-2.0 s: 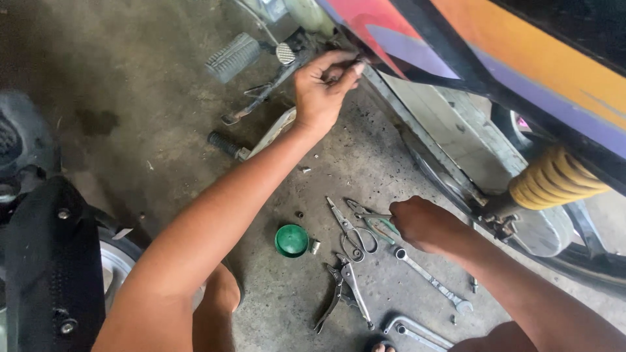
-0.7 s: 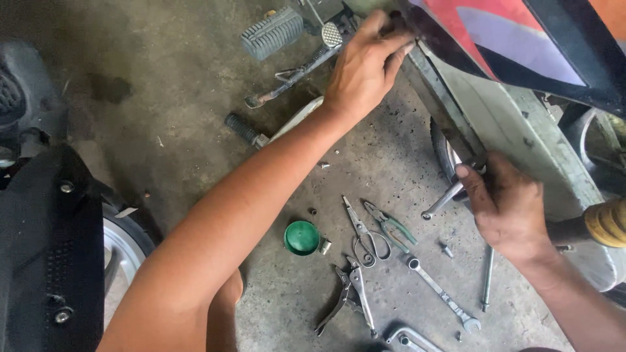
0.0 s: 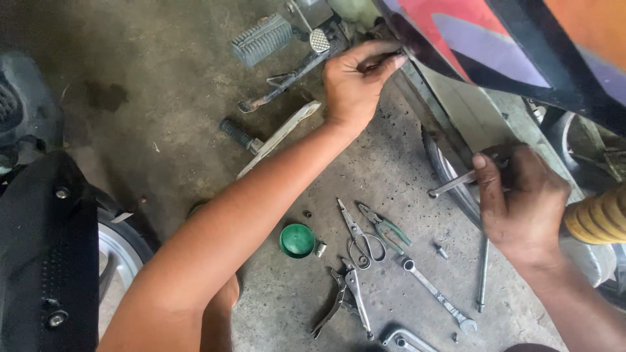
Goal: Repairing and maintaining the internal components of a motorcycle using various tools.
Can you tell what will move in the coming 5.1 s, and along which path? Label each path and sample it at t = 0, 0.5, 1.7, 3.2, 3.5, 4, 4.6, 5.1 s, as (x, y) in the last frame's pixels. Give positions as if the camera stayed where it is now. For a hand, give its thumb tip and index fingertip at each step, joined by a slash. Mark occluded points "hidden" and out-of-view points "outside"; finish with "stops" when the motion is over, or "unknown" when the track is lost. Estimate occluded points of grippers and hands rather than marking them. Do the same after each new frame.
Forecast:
small silver combination wrench: (466, 178) (463, 171) (466, 172) (464, 171) (463, 172) (459, 172) (449, 185) (442, 194)
left hand: (402, 62)/(400, 46) (408, 64)/(402, 49) (412, 59)/(406, 53) (407, 60)/(403, 55) (411, 63)/(407, 52) (400, 60)/(402, 49) (404, 67)/(402, 55) (415, 61)/(405, 66)
right hand: (485, 158)/(496, 174) (484, 149)/(492, 163) (483, 150)/(492, 168) (476, 150)/(488, 166) (477, 149)/(490, 172) (473, 149)/(486, 169) (457, 161)/(468, 170) (446, 173)/(460, 187)

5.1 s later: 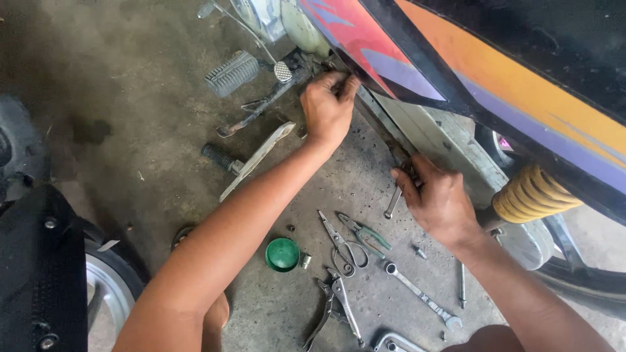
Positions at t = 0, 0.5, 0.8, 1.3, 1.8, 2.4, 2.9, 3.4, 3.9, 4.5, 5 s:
small silver combination wrench: (398, 192) (397, 193) (395, 194) (394, 192) (392, 192) (400, 189) (403, 187) (404, 187) (402, 187) (398, 191) (368, 145)
left hand: (362, 80)/(355, 85) (355, 81)/(351, 79) (354, 88)/(350, 76) (351, 84)/(348, 77) (353, 85)/(350, 79) (355, 84)/(351, 84) (354, 83)/(350, 81) (354, 82)/(349, 79) (352, 86)/(349, 79) (353, 86)/(348, 80) (357, 121)/(365, 126)
right hand: (399, 173)/(413, 184) (398, 172)/(412, 187) (397, 176)/(409, 184) (396, 173)/(408, 183) (394, 175)/(404, 178) (401, 168)/(416, 185) (400, 167)/(416, 177) (405, 172)/(413, 175) (404, 171)/(413, 173) (376, 162)/(396, 168) (370, 114)/(368, 134)

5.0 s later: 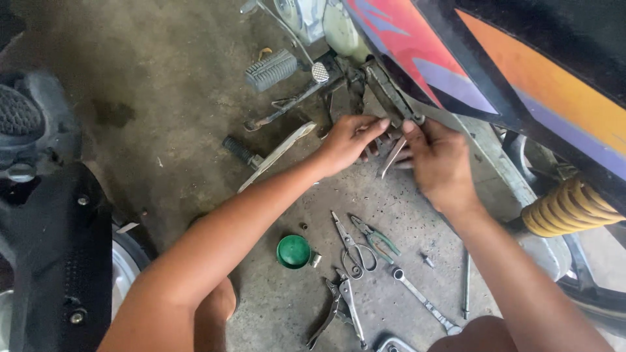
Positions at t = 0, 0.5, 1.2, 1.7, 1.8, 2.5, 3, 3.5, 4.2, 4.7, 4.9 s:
small silver combination wrench: (398, 148) (387, 126) (362, 92) (359, 89) (356, 88) (358, 88) (362, 102) (363, 107) (362, 102) (358, 95) (360, 100)
left hand: (385, 124)/(389, 129) (388, 94)/(384, 86) (341, 98)/(335, 104) (325, 94)/(319, 99) (324, 93)/(318, 98) (329, 95)/(321, 102) (339, 114)/(334, 112) (353, 127)/(349, 136) (337, 118)/(323, 129) (330, 107)/(322, 109) (332, 111)/(329, 114)
right hand: (404, 118)/(398, 137) (381, 144)/(373, 152) (372, 83)/(367, 90) (380, 81)/(368, 87) (376, 81)/(365, 87) (380, 81)/(367, 83) (373, 85)/(363, 97) (380, 86)/(365, 91) (364, 88)/(359, 93) (375, 82)/(363, 88) (372, 87)/(362, 94)

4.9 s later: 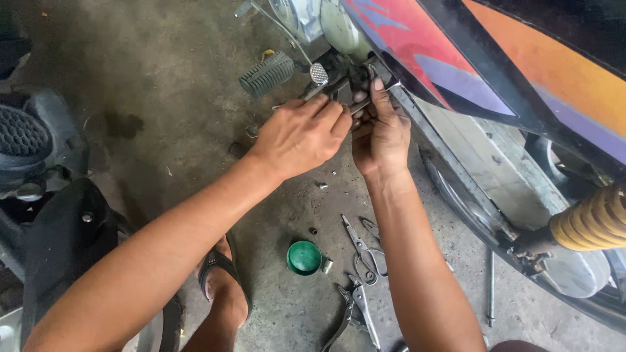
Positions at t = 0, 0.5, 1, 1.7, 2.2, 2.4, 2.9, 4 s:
small silver combination wrench: (370, 101) (365, 94) (372, 102) (373, 93) (373, 108) (368, 111) (372, 93) (349, 195)
left hand: (339, 114)/(336, 117) (334, 89)/(334, 113) (343, 121)/(334, 137) (348, 107)/(334, 122) (349, 111)/(344, 151) (357, 143)/(347, 124) (341, 122)/(357, 106) (400, 77)/(404, 69)
right hand: (382, 85)/(371, 93) (384, 86)/(372, 86) (381, 91)/(378, 102) (382, 86)/(373, 93) (378, 93)/(368, 109) (374, 94)/(370, 115) (375, 96)/(364, 97) (383, 196)/(381, 192)

